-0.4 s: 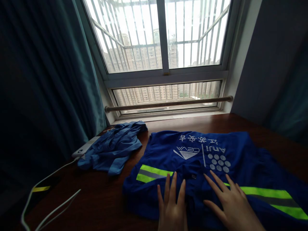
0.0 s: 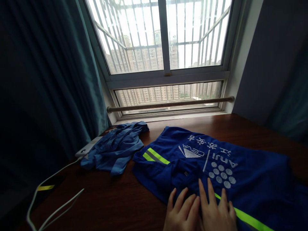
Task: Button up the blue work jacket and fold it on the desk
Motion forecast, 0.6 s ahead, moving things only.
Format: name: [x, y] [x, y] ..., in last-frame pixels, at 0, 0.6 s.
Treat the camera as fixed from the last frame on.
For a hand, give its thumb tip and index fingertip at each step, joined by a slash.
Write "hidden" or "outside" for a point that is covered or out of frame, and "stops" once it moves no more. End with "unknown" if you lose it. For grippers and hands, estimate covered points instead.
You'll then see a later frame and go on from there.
right hand: [200, 205]/[198, 183] [208, 205]/[198, 188]

